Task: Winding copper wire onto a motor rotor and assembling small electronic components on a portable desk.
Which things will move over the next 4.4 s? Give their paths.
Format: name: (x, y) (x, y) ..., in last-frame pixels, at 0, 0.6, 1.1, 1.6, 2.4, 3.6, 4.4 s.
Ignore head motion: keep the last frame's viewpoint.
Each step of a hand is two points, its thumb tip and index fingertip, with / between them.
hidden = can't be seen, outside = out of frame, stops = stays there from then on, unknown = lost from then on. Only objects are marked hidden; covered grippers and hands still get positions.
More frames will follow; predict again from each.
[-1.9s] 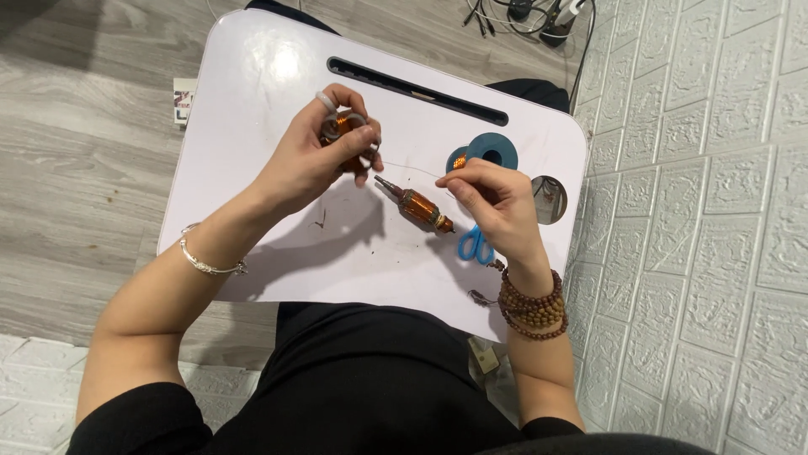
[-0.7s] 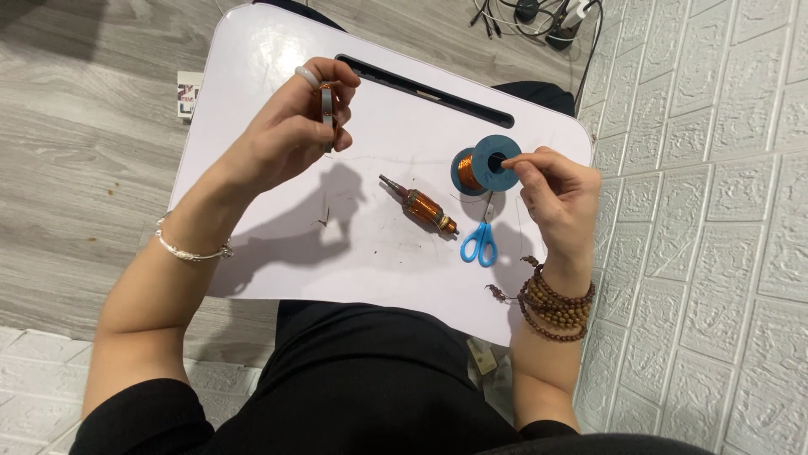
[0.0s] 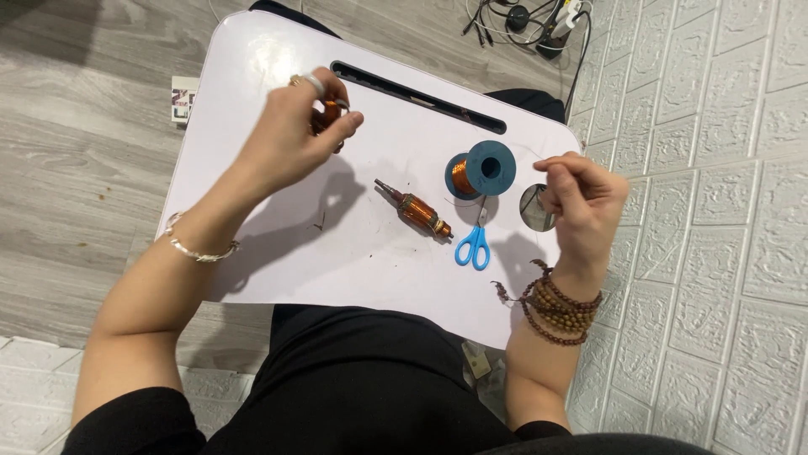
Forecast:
flower-shaped metal core wound with copper: (328, 118) (351, 140) stops
loose thin copper wire strand: (442, 158) (440, 173) (422, 187) (434, 179) (427, 195) (426, 217) (417, 169)
left hand: (359, 116)/(342, 112) (410, 174)/(420, 150) (412, 180)/(426, 179) (407, 170)/(410, 170) (411, 191)/(414, 193) (420, 212)/(415, 210) (361, 143)/(360, 142)
right hand: (552, 164)/(538, 167) (476, 185)/(458, 176) (409, 205)/(401, 193) (448, 203)/(465, 178) (426, 195)/(427, 187) (426, 219)/(429, 226) (481, 190)/(481, 200)

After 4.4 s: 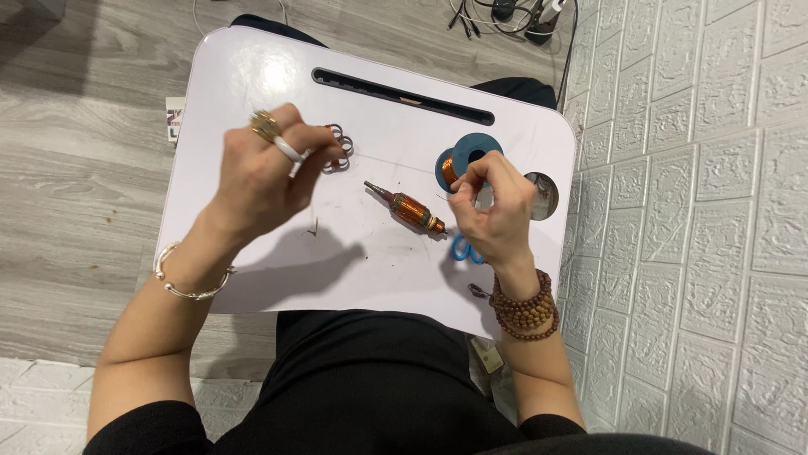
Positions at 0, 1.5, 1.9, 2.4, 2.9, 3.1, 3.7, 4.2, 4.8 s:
loose thin copper wire strand: (398, 166) (400, 112) (419, 118) (373, 161) (384, 165) (386, 174) (398, 175) (398, 168) (398, 147)
left hand: (338, 144)/(336, 144) (238, 49)/(233, 60) (284, 84)/(275, 87) (358, 144)/(358, 147) (371, 167)/(376, 164) (379, 177)/(376, 171) (366, 174)/(365, 172) (311, 132)/(302, 132) (257, 88)/(261, 93)
right hand: (466, 181)/(466, 191) (583, 149)/(581, 153) (575, 138)/(571, 127) (385, 166)/(377, 158) (387, 168)/(385, 163) (385, 174)/(385, 167) (436, 180)/(440, 187) (486, 169)/(488, 178) (538, 159)/(536, 164)

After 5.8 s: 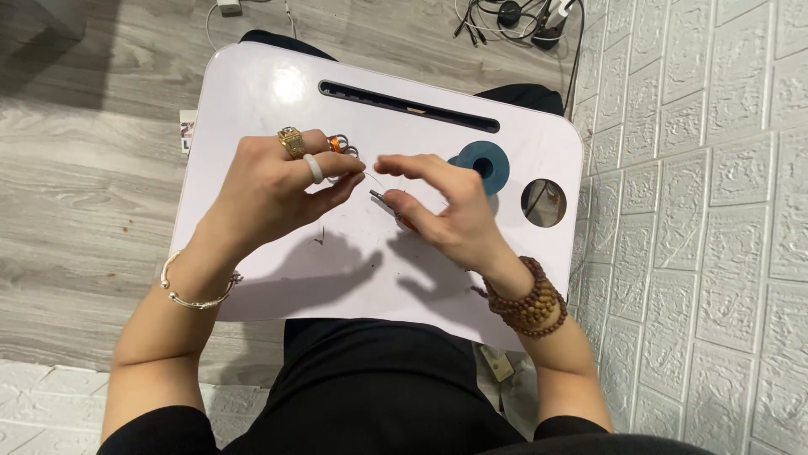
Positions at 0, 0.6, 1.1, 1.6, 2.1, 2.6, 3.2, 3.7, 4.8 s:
flower-shaped metal core wound with copper: (338, 148) (338, 148) (338, 148) (338, 148) (338, 148) (338, 148) (338, 148) (338, 148) (342, 166)
loose thin copper wire strand: (376, 182) (348, 164) (353, 161) (370, 199) (396, 227) (458, 204) (516, 256) (512, 264) (262, 185)
left hand: (350, 167)/(359, 169) (298, 137)/(296, 138) (210, 119)/(203, 127) (255, 193)/(257, 181) (283, 211)/(285, 203) (300, 193)/(305, 184) (465, 306)/(491, 304) (479, 276)/(490, 275) (270, 167)/(274, 160)
right hand: (390, 195)/(379, 159) (440, 186)/(440, 191) (538, 200)/(535, 205) (519, 225)/(534, 212) (501, 250)/(502, 239) (491, 229)/(482, 227) (606, 197)/(590, 188) (644, 205)/(630, 200) (348, 195)/(333, 138)

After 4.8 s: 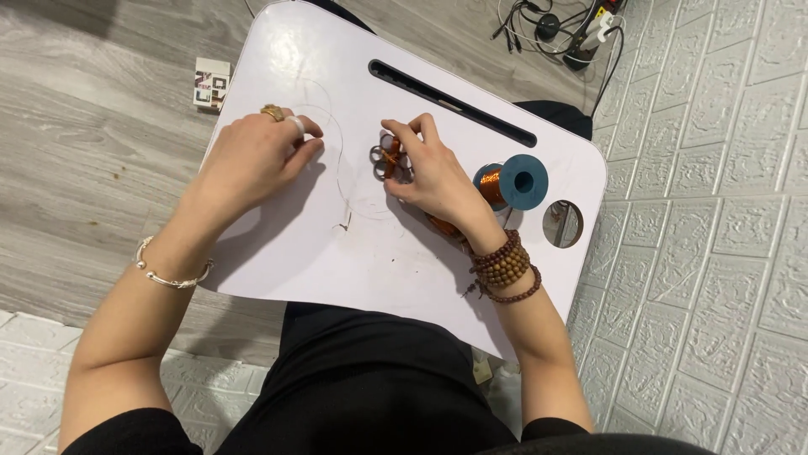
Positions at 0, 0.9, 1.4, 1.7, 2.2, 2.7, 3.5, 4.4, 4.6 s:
flower-shaped metal core wound with copper: (390, 157) (427, 125) (478, 171) (506, 182) (582, 200) (557, 193) (521, 132) (496, 91) (468, 90)
loose thin copper wire strand: (340, 171) (456, 311) stops
thin copper winding wire end: hidden hidden hidden hidden hidden hidden (596, 182) (582, 170) (604, 169)
left hand: (316, 145)/(318, 136) (344, 153)/(343, 129) (479, 210)/(498, 135) (496, 232)/(532, 135) (565, 252)/(662, 171) (577, 239)/(633, 163) (551, 172)/(594, 96) (493, 140)/(586, 40) (528, 135)/(532, 69)
right hand: (389, 187)/(385, 126) (444, 127)/(441, 105) (496, 190)/(517, 175) (525, 227)/(550, 196) (599, 258)/(621, 222) (614, 236)/(612, 233) (645, 193)/(643, 198) (680, 196)/(674, 203) (712, 200)/(705, 208)

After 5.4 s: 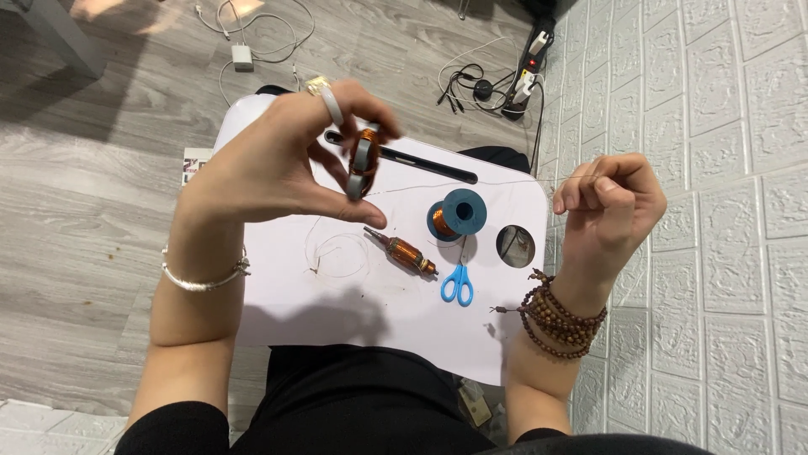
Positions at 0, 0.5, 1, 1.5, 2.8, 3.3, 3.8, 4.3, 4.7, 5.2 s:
flower-shaped metal core wound with copper: (362, 162) (334, 129) (412, 188) (405, 178) (382, 160) (321, 133) (295, 121) (288, 115) (264, 101) (381, 158)
thin copper winding wire end: (465, 183) (480, 175) (443, 202) (435, 204) (434, 188) (425, 168) (423, 156) (429, 149) (433, 142) hidden
left hand: (383, 227)/(395, 143) (383, 163)/(368, 120) (443, 207)/(440, 182) (423, 200)/(436, 174) (409, 183)/(414, 154) (369, 156)/(360, 122) (352, 142)/(335, 109) (350, 134)/(329, 113) (328, 129)/(307, 82) (410, 179)/(415, 150)
right hand: (598, 185)/(595, 193) (568, 184)/(562, 187) (434, 215)/(442, 191) (436, 208)/(440, 209) (461, 196)/(463, 202) (489, 180)/(492, 184) (513, 167)/(516, 175) (534, 162)/(538, 169) (566, 153)/(560, 162) (543, 183)/(530, 155)

